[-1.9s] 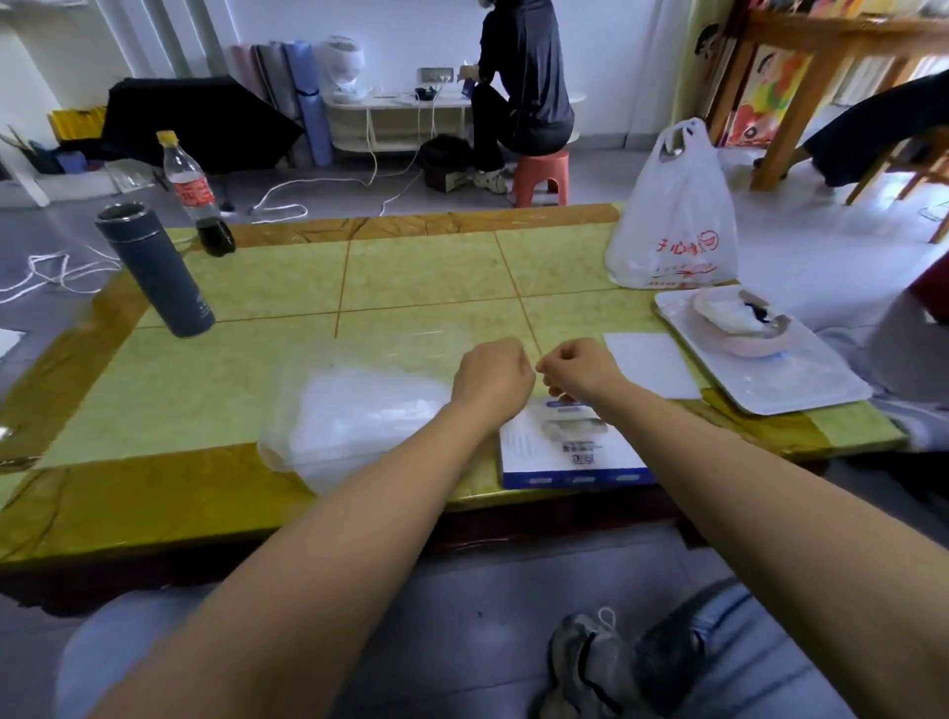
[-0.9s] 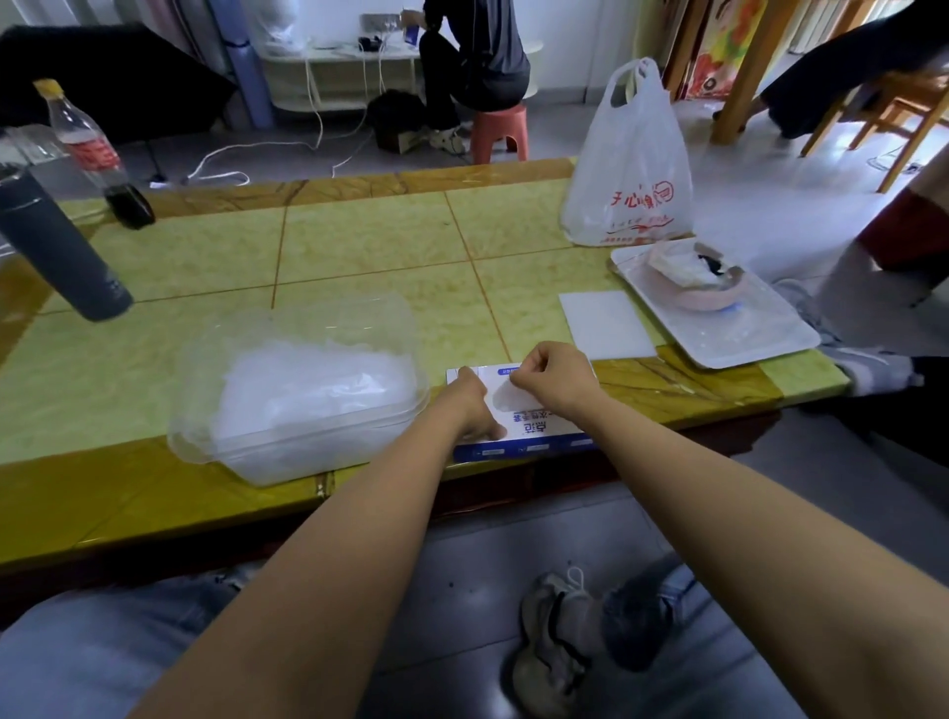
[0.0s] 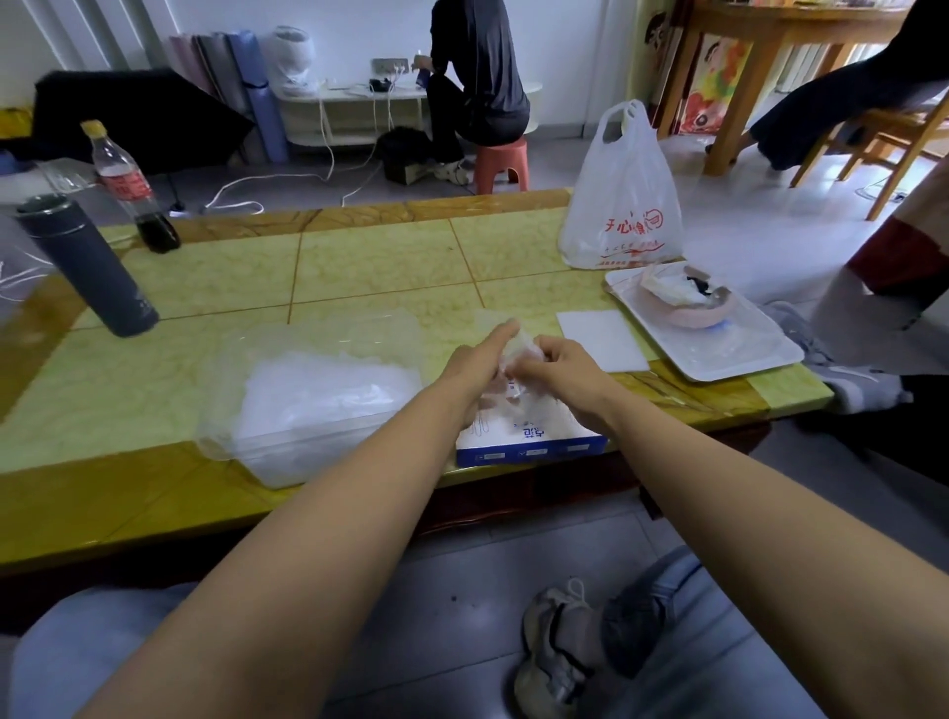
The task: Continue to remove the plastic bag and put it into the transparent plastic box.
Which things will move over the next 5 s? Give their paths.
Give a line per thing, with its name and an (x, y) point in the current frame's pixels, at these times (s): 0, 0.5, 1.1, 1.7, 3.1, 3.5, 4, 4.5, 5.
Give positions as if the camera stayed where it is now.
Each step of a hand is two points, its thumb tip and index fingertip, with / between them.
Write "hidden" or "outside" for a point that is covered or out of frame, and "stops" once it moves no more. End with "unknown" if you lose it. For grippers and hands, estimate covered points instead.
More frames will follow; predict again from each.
clear plastic glove: (512, 371) (449, 350) (359, 401) (314, 371) (338, 406) (336, 411) hidden hidden hidden
left hand: (516, 325)/(511, 362) (447, 328)/(436, 330) (323, 352)/(322, 347) (294, 365)/(289, 369) (323, 416)/(308, 408) (288, 441)/(296, 411) (382, 318)/(388, 316) (489, 415)/(475, 390) (492, 422)/(472, 393)
right hand: (506, 372)/(524, 369) (458, 331)/(455, 345) (384, 304)/(374, 329) (341, 332)/(356, 337) (372, 418)/(352, 405) (384, 437)/(392, 447) (412, 331)/(413, 347) (508, 405)/(524, 406) (516, 390)/(519, 395)

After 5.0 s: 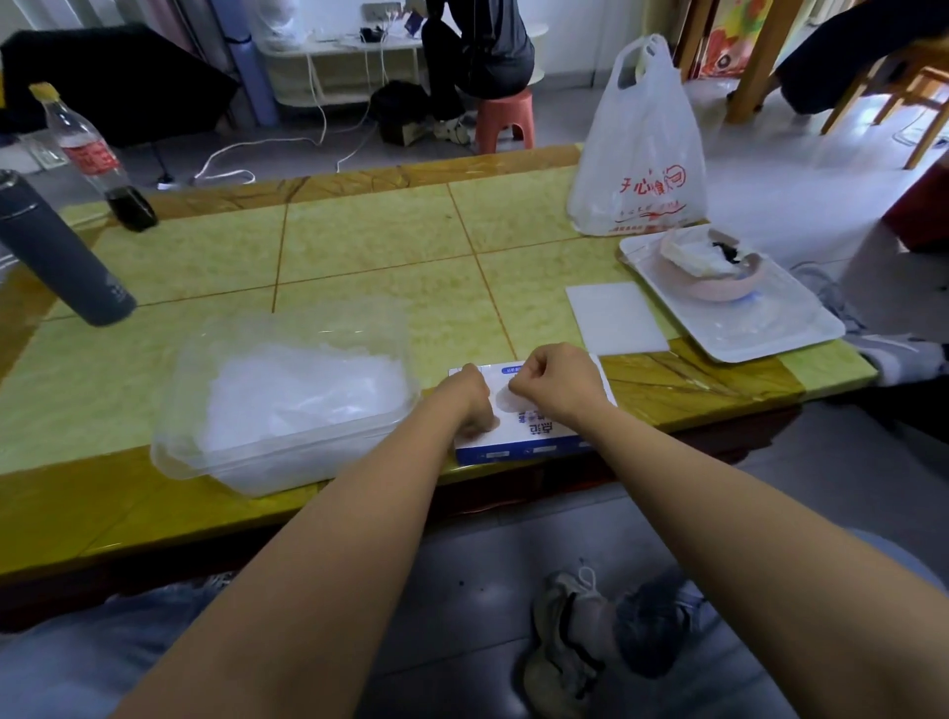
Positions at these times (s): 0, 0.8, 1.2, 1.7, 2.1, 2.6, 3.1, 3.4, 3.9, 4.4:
clear plastic glove: (512, 397) (533, 334) (521, 372) (470, 354) (373, 410) (320, 416) (296, 374) (317, 388) (325, 418) (327, 407)
left hand: (494, 416)/(472, 382) (483, 407)/(472, 387) (502, 310)/(493, 344) (444, 342)/(437, 343) (369, 363)/(404, 348) (296, 367)/(289, 385) (216, 332)/(218, 330) (268, 355)/(270, 345) (313, 326)/(327, 329) (275, 427)/(268, 435)
right hand: (520, 380)/(524, 385) (553, 318)/(571, 337) (512, 376)/(526, 342) (475, 379)/(504, 332) (426, 310)/(416, 320) (355, 332)/(375, 349) (325, 339)/(353, 332) (330, 345)/(330, 354) (353, 412)/(352, 418) (354, 422)/(369, 412)

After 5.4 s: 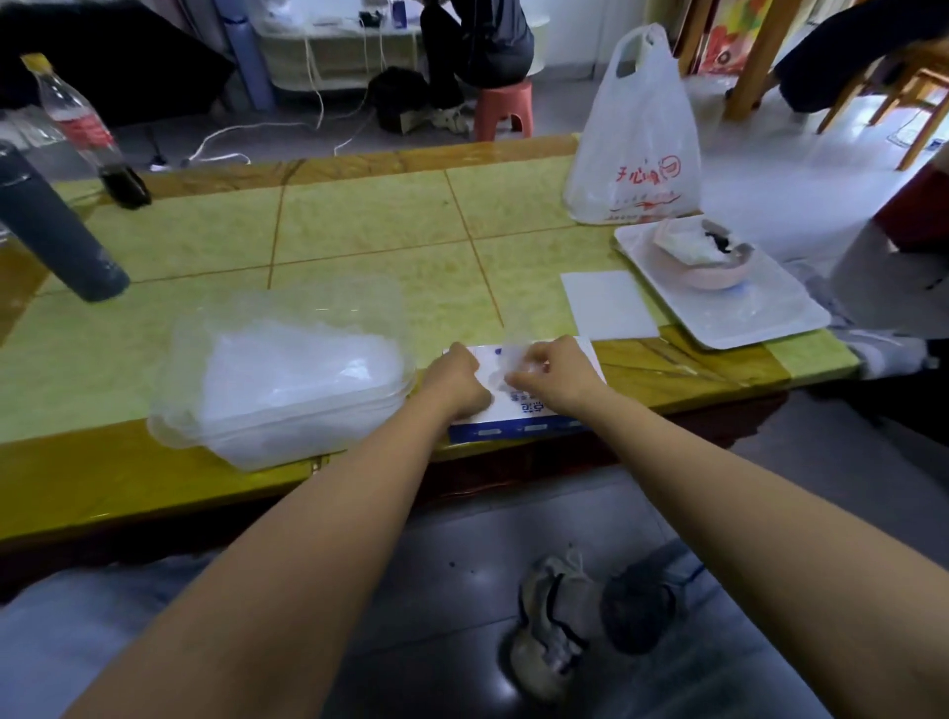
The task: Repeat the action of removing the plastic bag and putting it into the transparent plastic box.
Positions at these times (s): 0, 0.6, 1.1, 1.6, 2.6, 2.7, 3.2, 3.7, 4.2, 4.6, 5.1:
clear plastic glove: (513, 356) (533, 353) (507, 361) (360, 364) (325, 365) (324, 367) (324, 395) (324, 388) hidden hidden hidden
left hand: (488, 393)/(470, 364) (490, 396)/(463, 361) (518, 327)/(503, 339) (347, 341)/(350, 347) (313, 386)/(297, 360) (310, 400)/(295, 373) (302, 342)/(293, 345) (272, 415)/(254, 384) (270, 320)/(281, 329) (488, 353)/(492, 335) (501, 404)/(468, 360)
right hand: (505, 378)/(519, 375) (564, 296)/(573, 325) (529, 324)/(555, 275) (459, 259)/(433, 281) (348, 344)/(362, 316) (342, 336)/(348, 293) (350, 382)/(348, 377) (356, 429)/(352, 366) (334, 307)/(333, 322) (535, 351)/(536, 366) (513, 375)/(523, 375)

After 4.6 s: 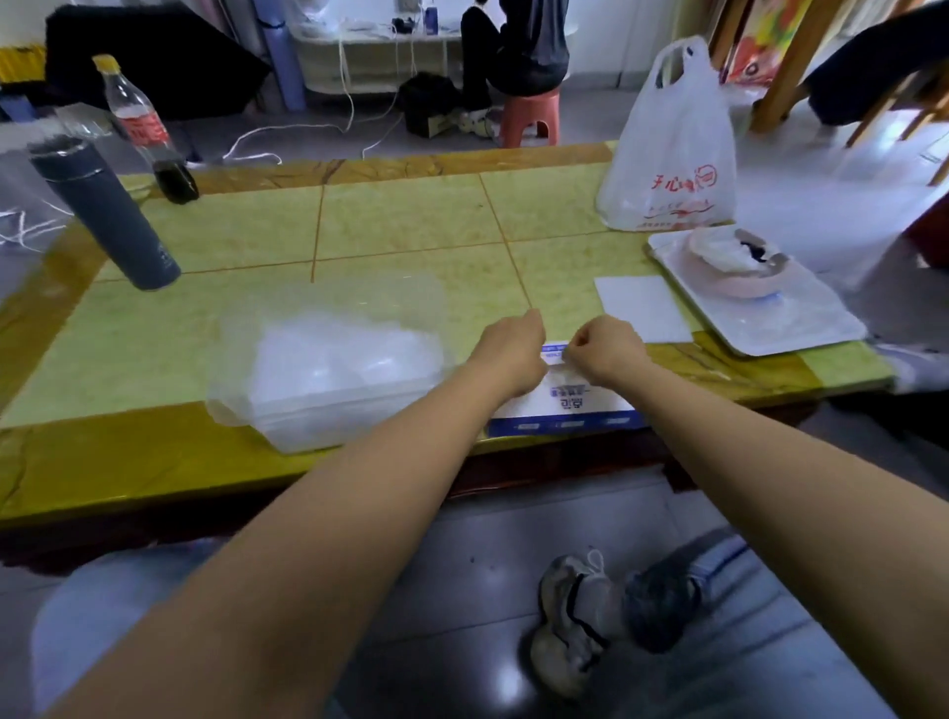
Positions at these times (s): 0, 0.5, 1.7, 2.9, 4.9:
clear plastic glove: hidden hidden (591, 310) (371, 398) (366, 376)
left hand: (532, 350)/(535, 334) (540, 400)/(507, 357) (531, 335)/(544, 365) (329, 349)/(358, 314) (334, 396)/(315, 368)
right hand: (576, 350)/(576, 365) (551, 374)/(561, 374) (575, 307)/(590, 302) (343, 347)/(359, 320) (400, 385)/(399, 373)

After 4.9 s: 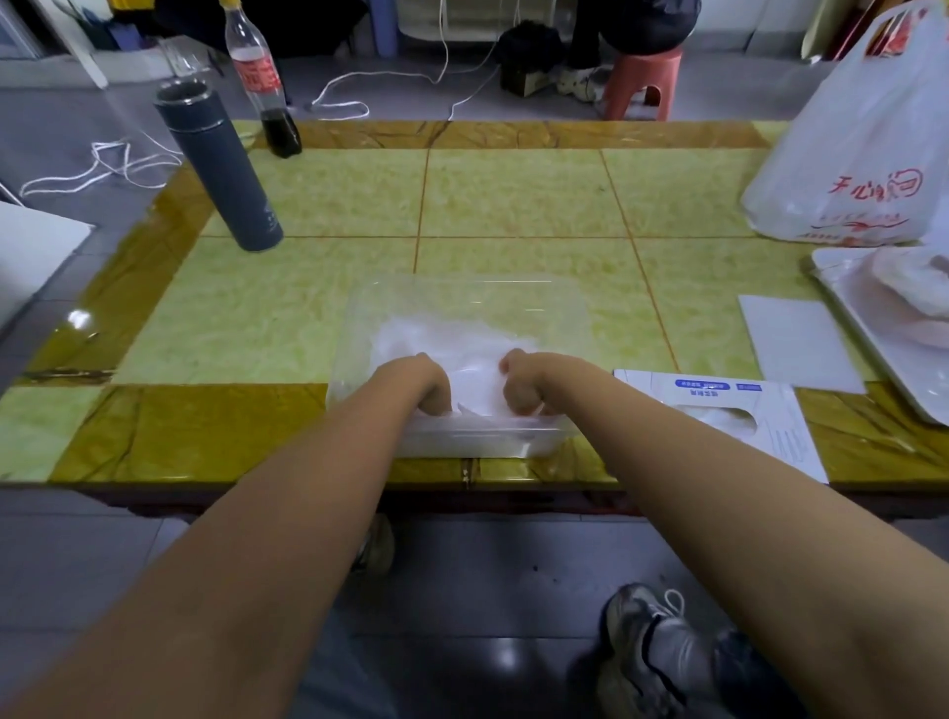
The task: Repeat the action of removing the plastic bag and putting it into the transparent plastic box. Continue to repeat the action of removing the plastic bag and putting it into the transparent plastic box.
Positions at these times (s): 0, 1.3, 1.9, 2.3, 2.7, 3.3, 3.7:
clear plastic glove: hidden hidden (699, 414) (736, 369) (714, 390) (643, 362) (494, 386)
left hand: (440, 402)/(419, 365) (663, 454)/(637, 426) (663, 453)/(633, 421) (658, 425)/(664, 437) (724, 343)/(668, 401) (562, 323)/(569, 346) (454, 320)/(452, 336)
right hand: (513, 400)/(507, 382) (679, 418)/(720, 428) (704, 392)/(715, 397) (752, 351)/(774, 364) (701, 368)/(747, 361) (711, 360)/(653, 366) (538, 340)/(552, 333)

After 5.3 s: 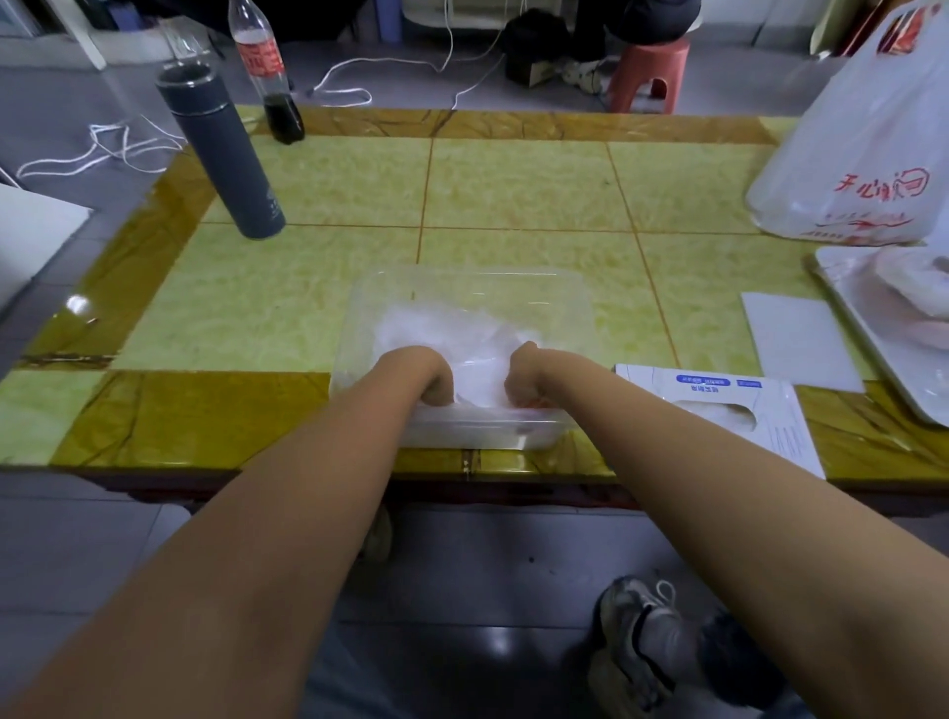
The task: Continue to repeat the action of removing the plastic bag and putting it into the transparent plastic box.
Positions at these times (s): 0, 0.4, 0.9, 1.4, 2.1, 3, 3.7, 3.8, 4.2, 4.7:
clear plastic glove: hidden hidden hidden hidden (757, 374) (683, 420) (492, 409) (489, 373) (473, 338) (465, 351)
left hand: (434, 393)/(414, 387) (451, 331)/(453, 346) (680, 422)/(662, 396) (676, 445)/(634, 394) (670, 425)/(653, 445) (646, 394)/(655, 410) (488, 335)/(473, 340) (483, 329)/(468, 347) (408, 329)/(414, 344) (435, 352)/(406, 327)
right hand: (518, 388)/(514, 388) (530, 315)/(514, 315) (725, 415)/(727, 434) (674, 407)/(691, 415) (779, 366)/(803, 365) (731, 390)/(684, 373) (554, 362)/(553, 358) (556, 333)/(555, 331) (535, 305)/(550, 290) (501, 370)/(501, 365)

